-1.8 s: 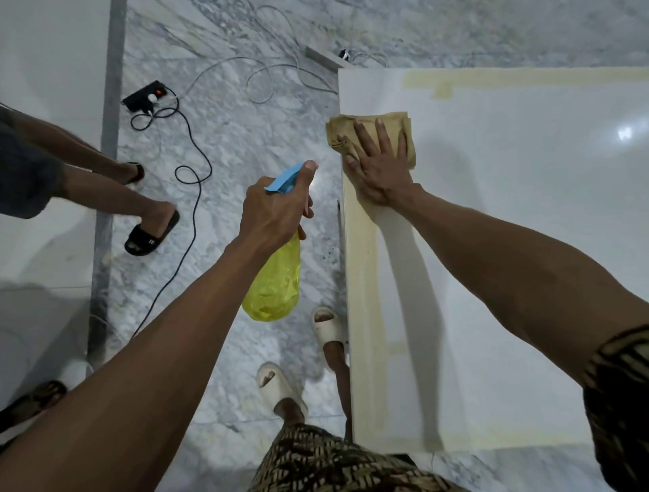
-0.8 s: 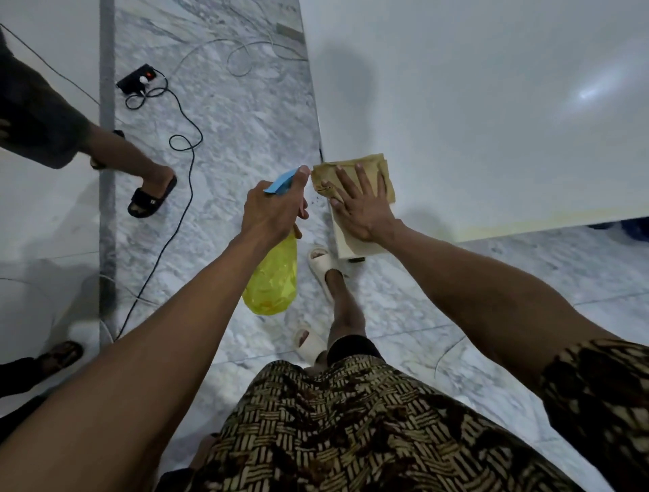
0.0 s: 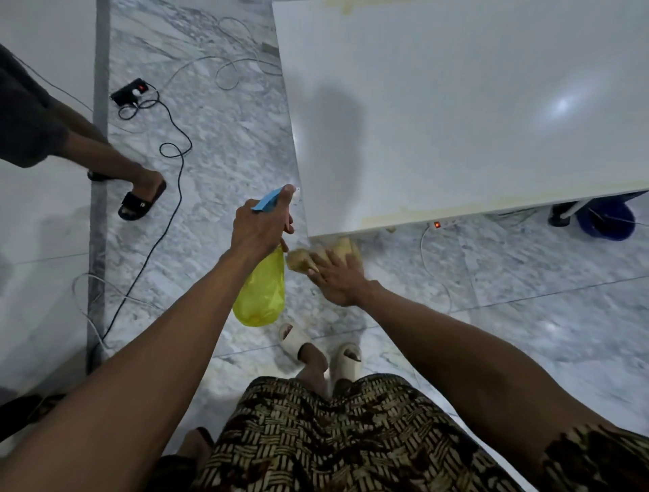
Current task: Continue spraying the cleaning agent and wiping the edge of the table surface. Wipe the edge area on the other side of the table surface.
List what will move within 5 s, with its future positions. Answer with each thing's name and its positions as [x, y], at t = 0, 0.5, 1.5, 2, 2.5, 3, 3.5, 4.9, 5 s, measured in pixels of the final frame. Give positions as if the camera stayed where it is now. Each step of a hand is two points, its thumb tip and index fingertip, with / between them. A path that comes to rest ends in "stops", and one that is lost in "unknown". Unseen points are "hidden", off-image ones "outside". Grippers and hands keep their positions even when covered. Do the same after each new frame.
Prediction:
yellow spray bottle with blue nozzle: [266, 266] [255, 239] [191, 65] [198, 38] [201, 59] [192, 69] [193, 77] [222, 197] [227, 200]
folded tan cleaning cloth: [324, 258] [316, 188] [264, 35] outside [290, 11] [291, 16] [293, 28] [316, 164] [317, 170]
left hand: [291, 184]/[294, 218] [277, 139]/[283, 180] outside/[220, 31] outside/[221, 13] [223, 6]/[221, 40] [217, 17]/[213, 50] [218, 21]/[215, 58] [257, 133]/[252, 169] [260, 134]/[256, 172]
right hand: [315, 278]/[308, 260] [335, 152]/[312, 170] [287, 0]/[265, 27] outside [272, 8]/outside [271, 12]/outside [275, 28]/[288, 10] [296, 174]/[305, 148] [297, 182]/[306, 157]

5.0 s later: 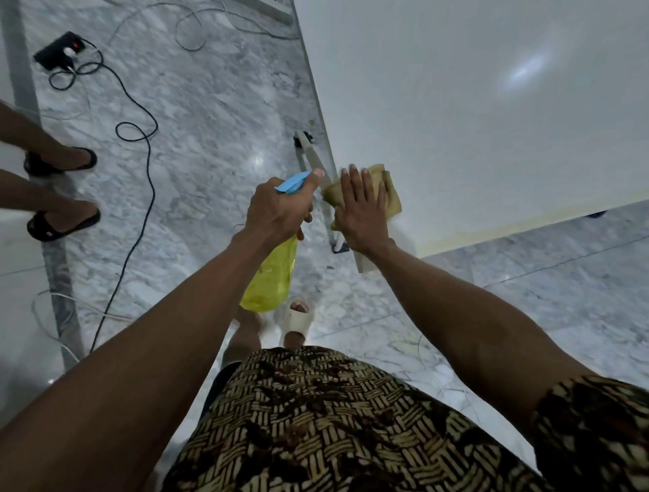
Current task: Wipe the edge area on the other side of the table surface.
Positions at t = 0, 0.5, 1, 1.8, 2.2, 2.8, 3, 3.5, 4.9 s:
yellow spray bottle with blue nozzle: [278, 252] [294, 296] [293, 333] [388, 273] [442, 305] [553, 332] [555, 318] [527, 329] [553, 330]
folded tan cleaning cloth: [363, 192] [378, 254] [403, 275] [404, 164] [435, 196] [498, 238] [486, 205] [375, 247] [397, 252]
left hand: [319, 168]/[307, 211] [341, 211]/[327, 259] [365, 247]/[340, 287] [395, 160]/[399, 213] [434, 208]/[419, 252] [516, 261]/[523, 288] [511, 257]/[525, 277] [464, 299]/[487, 302] [497, 308]/[504, 308]
right hand: [339, 207]/[348, 174] [357, 269]/[361, 239] [431, 263]/[400, 262] [417, 135]/[371, 162] [445, 170]/[407, 207] [509, 201]/[465, 248] [496, 150]/[454, 205] [398, 263]/[366, 260] [426, 261]/[396, 269]

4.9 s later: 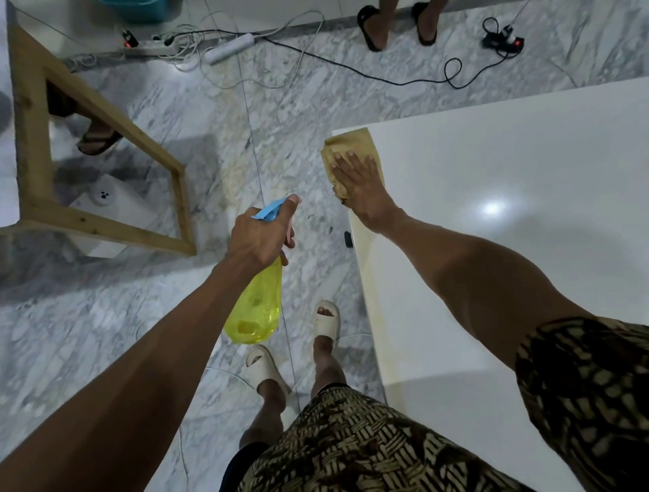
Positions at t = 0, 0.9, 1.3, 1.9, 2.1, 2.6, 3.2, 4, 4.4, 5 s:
yellow spray bottle with blue nozzle: [262, 280] [261, 456] outside outside outside outside outside outside outside outside
folded tan cleaning cloth: [352, 162] [390, 349] [400, 400] outside outside outside outside outside outside outside
left hand: [295, 195]/[290, 236] [318, 388]/[304, 406] [350, 440]/[336, 441] outside outside outside outside outside outside outside
right hand: [342, 197]/[336, 169] [369, 375]/[374, 340] [381, 426]/[384, 395] outside outside outside outside outside outside outside

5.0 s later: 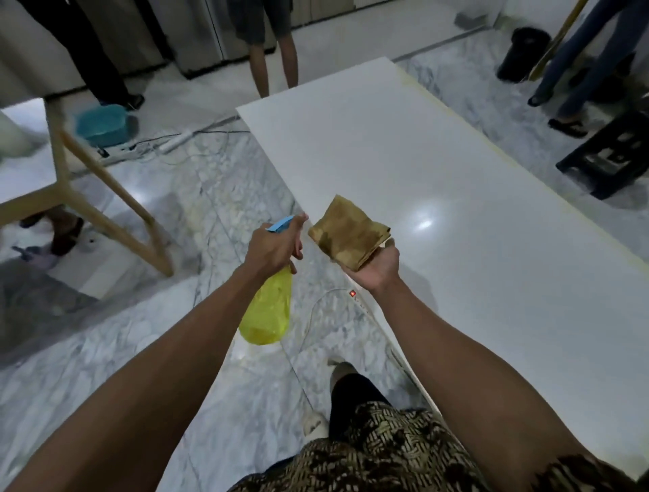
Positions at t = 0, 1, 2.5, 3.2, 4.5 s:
yellow spray bottle with blue nozzle: [271, 287] [193, 127] [202, 112] [185, 131] [189, 159]
folded tan cleaning cloth: [348, 233] [243, 93] [252, 84] [241, 106] [253, 120]
left hand: [303, 212]/[303, 244] [213, 78]/[212, 110] [217, 74]/[217, 100] [197, 93]/[198, 118] [199, 120]/[202, 144]
right hand: [381, 237]/[343, 233] [246, 86]/[235, 92] [260, 71]/[249, 78] [249, 113]/[243, 106] [246, 128]/[251, 112]

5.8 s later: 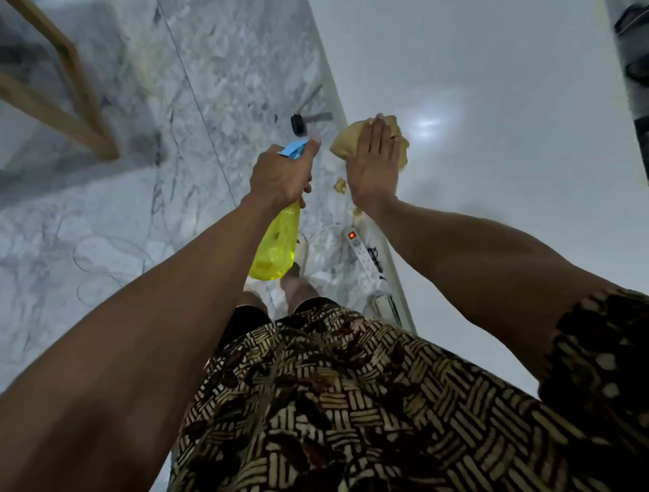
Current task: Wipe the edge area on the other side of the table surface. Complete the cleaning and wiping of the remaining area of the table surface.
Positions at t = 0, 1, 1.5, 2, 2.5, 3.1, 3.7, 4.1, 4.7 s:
yellow spray bottle with blue nozzle: [281, 221] [351, 411] outside outside outside outside outside outside outside
folded tan cleaning cloth: [370, 143] [432, 336] [458, 415] outside outside outside outside outside outside
left hand: [317, 136]/[302, 174] [405, 361]/[379, 368] [446, 461]/[418, 459] outside outside outside outside outside outside
right hand: [358, 158]/[373, 129] [413, 347]/[435, 323] [440, 427]/[463, 407] outside/[491, 488] outside outside outside outside outside

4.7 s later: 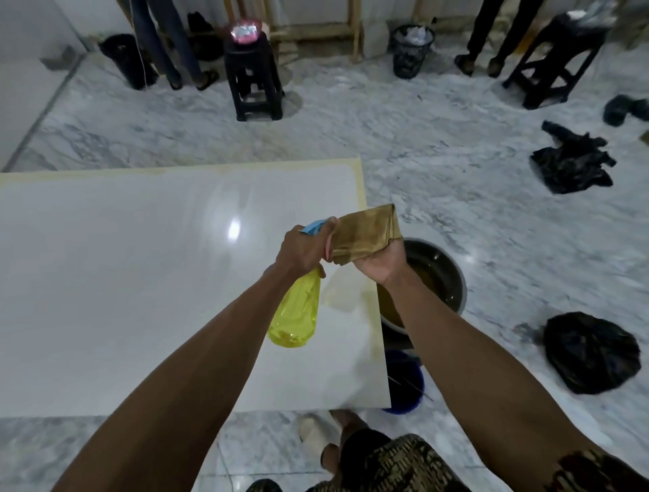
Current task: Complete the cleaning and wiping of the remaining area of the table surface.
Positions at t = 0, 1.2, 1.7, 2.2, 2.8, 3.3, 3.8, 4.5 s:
yellow spray bottle with blue nozzle: [300, 290] [290, 210] [288, 215] [291, 218] [291, 241] [276, 337] [285, 473] [330, 424]
folded tan cleaning cloth: [363, 233] [370, 156] [345, 163] [349, 163] [353, 190] [362, 276] [372, 376] [398, 432]
left hand: [337, 213]/[323, 239] [317, 159]/[317, 176] [311, 171]/[311, 186] [314, 173]/[313, 187] [314, 189]/[315, 204] [306, 275]/[305, 289] [334, 397]/[326, 407] [380, 349]/[367, 356]
right hand: [383, 213]/[349, 221] [378, 145]/[370, 158] [328, 168]/[348, 153] [335, 171]/[346, 159] [339, 201]/[350, 188] [346, 290]/[359, 270] [352, 395]/[365, 366] [411, 400]/[390, 418]

